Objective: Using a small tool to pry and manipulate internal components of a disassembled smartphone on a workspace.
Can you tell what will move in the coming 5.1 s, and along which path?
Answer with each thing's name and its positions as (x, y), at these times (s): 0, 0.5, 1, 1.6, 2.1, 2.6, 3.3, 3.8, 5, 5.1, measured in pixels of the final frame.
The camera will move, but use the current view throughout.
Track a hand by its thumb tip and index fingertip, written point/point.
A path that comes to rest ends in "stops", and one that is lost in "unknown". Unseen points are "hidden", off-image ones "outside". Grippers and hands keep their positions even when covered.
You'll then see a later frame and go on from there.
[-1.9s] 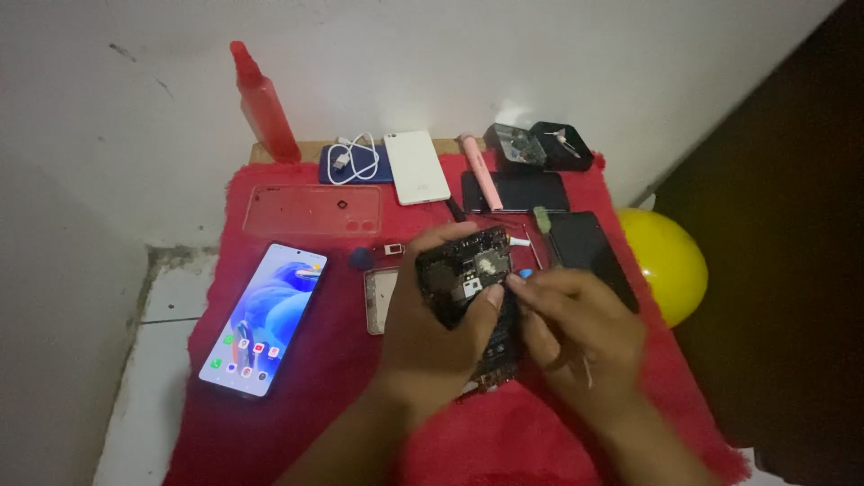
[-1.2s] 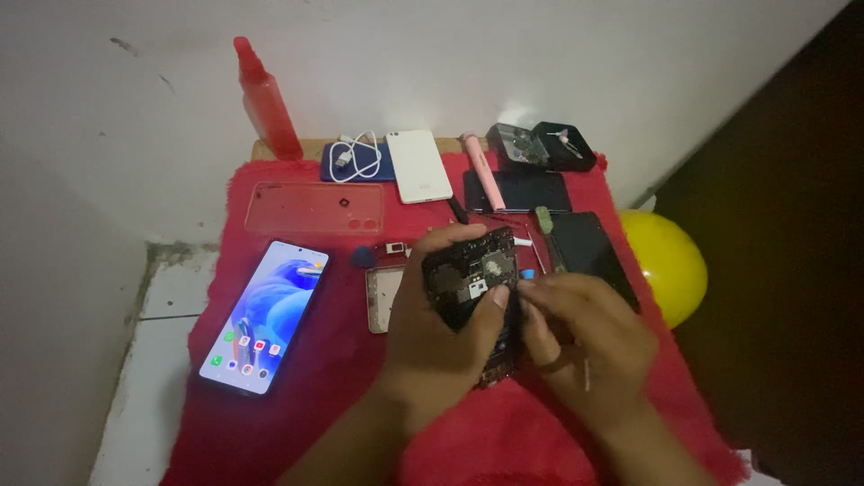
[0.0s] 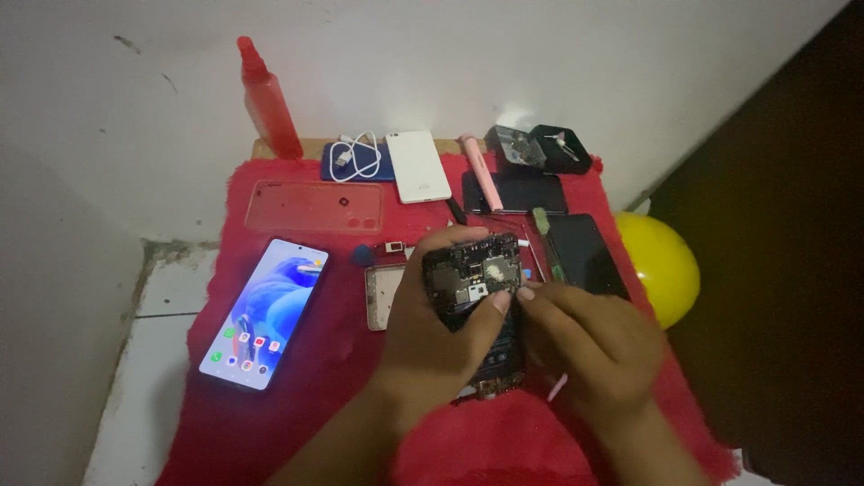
disassembled smartphone with exposed battery: (479, 315) (471, 315) (470, 316) (473, 316) (451, 296) (424, 273) (451, 285) (444, 280) stops
pink tweezers: (558, 386) (535, 374) (536, 377) (528, 374) (614, 245) (568, 238) (537, 274) (537, 268) (543, 283) (542, 284)
left hand: (498, 298)/(481, 240) (494, 298)/(481, 238) (489, 294)/(478, 237) (493, 296)/(481, 240) (465, 257)/(443, 207) (452, 234)/(437, 217) (464, 253)/(452, 222) (458, 244)/(442, 217) (428, 226)/(419, 205) (426, 225)/(419, 207)
right hand: (529, 315)/(528, 297) (528, 317)/(515, 289) (533, 324)/(515, 291) (511, 320)/(515, 292) (638, 223)/(604, 215) (542, 246)/(535, 232) (492, 265)/(484, 252) (498, 256)/(481, 233) (507, 266)/(500, 254) (510, 267)/(501, 254)

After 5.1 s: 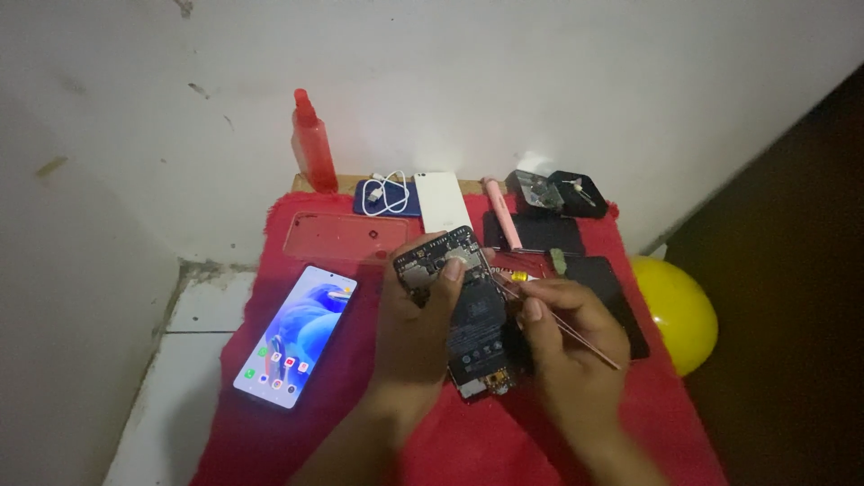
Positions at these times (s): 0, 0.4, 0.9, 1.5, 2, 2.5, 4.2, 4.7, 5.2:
disassembled smartphone with exposed battery: (463, 312) (460, 312) (457, 309) (457, 307) (459, 312) (448, 305) (465, 466) outside outside
pink tweezers: (559, 321) (558, 328) (555, 326) (550, 332) (554, 325) (553, 340) (591, 412) stops
left hand: (454, 261)/(447, 244) (453, 261)/(448, 243) (450, 257)/(443, 235) (454, 260)/(449, 239) (455, 264)/(443, 244) (438, 252)/(441, 251) (429, 403)/(449, 386) (436, 454)/(459, 420) outside/(469, 465)
right hand: (530, 303)/(521, 291) (529, 305)/(523, 295) (527, 305)/(520, 296) (518, 309)/(513, 295) (527, 305)/(522, 292) (516, 312)/(509, 304) unknown

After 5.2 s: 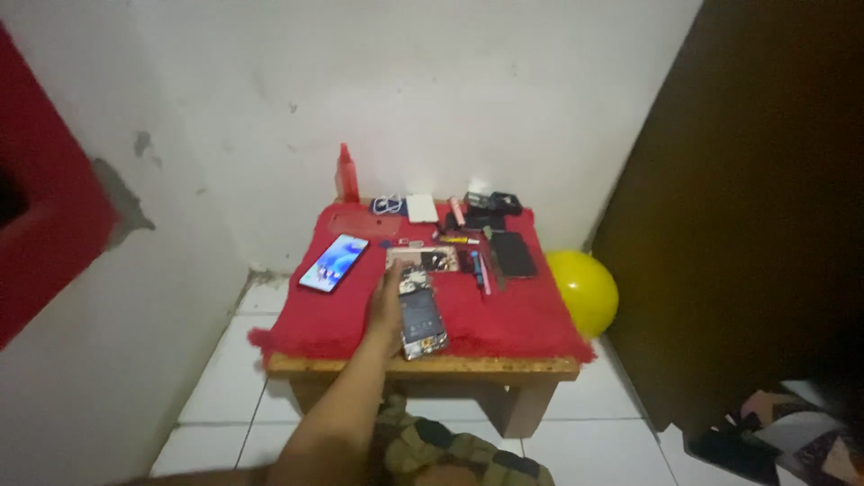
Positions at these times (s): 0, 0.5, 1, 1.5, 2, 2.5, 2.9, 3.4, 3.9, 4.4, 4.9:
disassembled smartphone with exposed battery: (420, 313) (419, 293) (420, 286) (417, 269) (423, 201) (431, 189) (426, 199) (424, 196) stops
left hand: (404, 253)/(410, 258) (395, 241)/(394, 244) (398, 235)/(391, 241) (399, 213)/(422, 228) (398, 164)/(424, 168) (424, 181)/(427, 183) (420, 183)/(423, 184) (422, 180)/(428, 184) (429, 180)/(424, 193) (422, 164)/(426, 182) (414, 163)/(423, 186)
right hand: outside (408, 466)/(428, 470) outside (437, 403)/(437, 416) (453, 195)/(456, 225) (443, 196)/(438, 196) (438, 190)/(453, 201) (444, 185)/(458, 195) (446, 185)/(455, 200) (444, 182)/(441, 189) (445, 179)/(447, 183)

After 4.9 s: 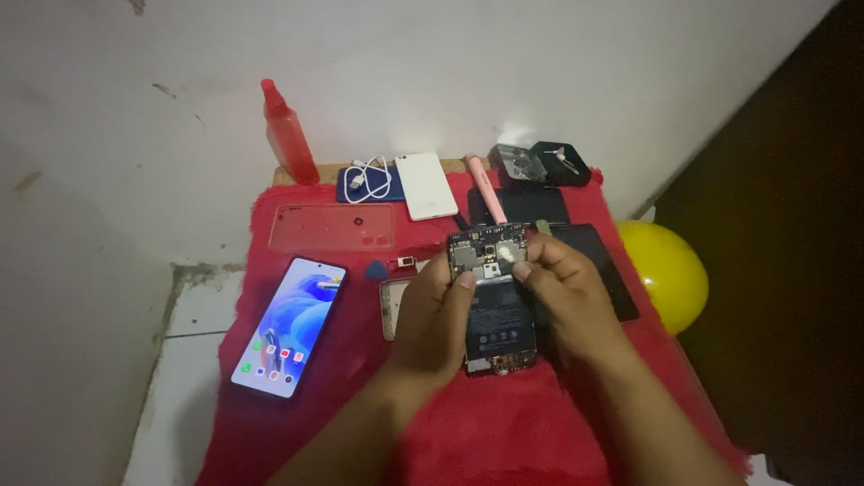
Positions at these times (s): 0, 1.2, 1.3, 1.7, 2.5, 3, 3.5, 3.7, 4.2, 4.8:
disassembled smartphone with exposed battery: (493, 298) (319, 222) (304, 223) (314, 229) (408, 263) (413, 242) (420, 247) (419, 252) (426, 250) (405, 247)
black plastic phone speaker cover: (520, 301) (520, 301) (520, 301) (520, 301) (519, 248) (534, 236) (557, 263) (484, 265) (445, 312) (512, 278)
left hand: (473, 262)/(482, 288) (267, 204)/(312, 173) (231, 206)/(299, 167) (237, 210)/(316, 172) (361, 224)/(441, 218) (369, 220)/(430, 191) (374, 223)/(441, 199) (369, 227)/(435, 199) (339, 224)/(435, 211) (322, 231)/(416, 192)
right hand: (518, 263)/(522, 272) (499, 272)/(490, 251) (517, 266)/(498, 249) (516, 344)/(498, 276) (545, 242)/(526, 279) (548, 237)/(538, 231) (531, 258)/(528, 257) (509, 275)/(481, 253) (460, 339)/(433, 308) (511, 279)/(519, 256)

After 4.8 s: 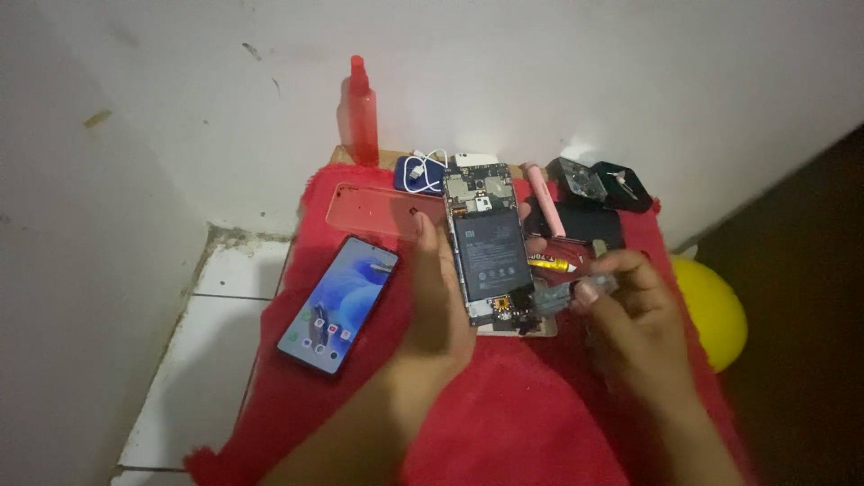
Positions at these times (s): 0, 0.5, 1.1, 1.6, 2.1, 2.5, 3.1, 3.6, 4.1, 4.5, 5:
disassembled smartphone with exposed battery: (489, 244) (502, 251) (490, 249) (493, 251) (494, 252) (523, 265) (584, 285) (549, 300) (558, 320) (524, 307) (406, 228)
black plastic phone speaker cover: (570, 293) (518, 315) (510, 314) (513, 314) (509, 313) (519, 318) (537, 280) (553, 247) (569, 272) (531, 254) (362, 158)
left hand: (417, 215)/(503, 191) (418, 219)/(529, 209) (411, 220)/(503, 198) (407, 217)/(511, 200) (444, 221)/(521, 213) (481, 210)/(559, 224) (611, 337)/(567, 230) (530, 261)/(547, 265) (555, 276)/(559, 273) (544, 275)/(526, 261) (365, 167)/(361, 157)
right hand: (578, 294)/(590, 272) (529, 329)/(541, 297) (519, 327)/(532, 300) (519, 325)/(532, 296) (513, 323)/(523, 292) (557, 311)/(562, 306) (581, 336)/(597, 313) (612, 286)/(606, 277) (592, 286)/(587, 271) (628, 262)/(607, 254) (582, 334)/(591, 337)

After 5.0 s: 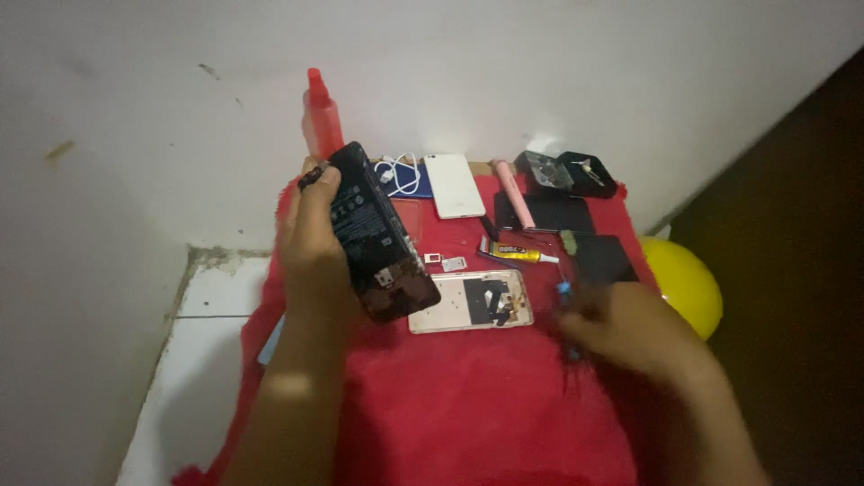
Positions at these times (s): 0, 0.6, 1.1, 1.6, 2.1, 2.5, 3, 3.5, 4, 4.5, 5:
disassembled smartphone with exposed battery: (371, 232) (365, 228) (381, 238) (469, 319) (494, 340) (495, 340) (496, 343) (500, 347) (494, 341) (495, 345) (496, 349)
blue precision screwdriver: (568, 328) (530, 263) (523, 265) (630, 233) (612, 238) (618, 239) (619, 241) (646, 233) (628, 248) (645, 246) (645, 247)
left hand: (323, 176)/(322, 167) (312, 167)/(313, 151) (350, 180)/(346, 162) (483, 230)/(490, 243) (507, 248)/(530, 274) (513, 254)/(531, 272) (513, 254)/(539, 274) (524, 258)/(533, 291) (517, 248)/(521, 275) (527, 268)/(529, 290) (530, 269)/(538, 304)
right hand: (554, 321)/(565, 322) (529, 276)/(532, 257) (516, 285)/(519, 265) (635, 243)/(639, 223) (617, 246)/(621, 219) (621, 243)/(634, 223) (623, 244)/(642, 225) (621, 240)/(715, 195) (613, 255)/(676, 192) (621, 243)/(731, 204) (620, 244)/(718, 207)

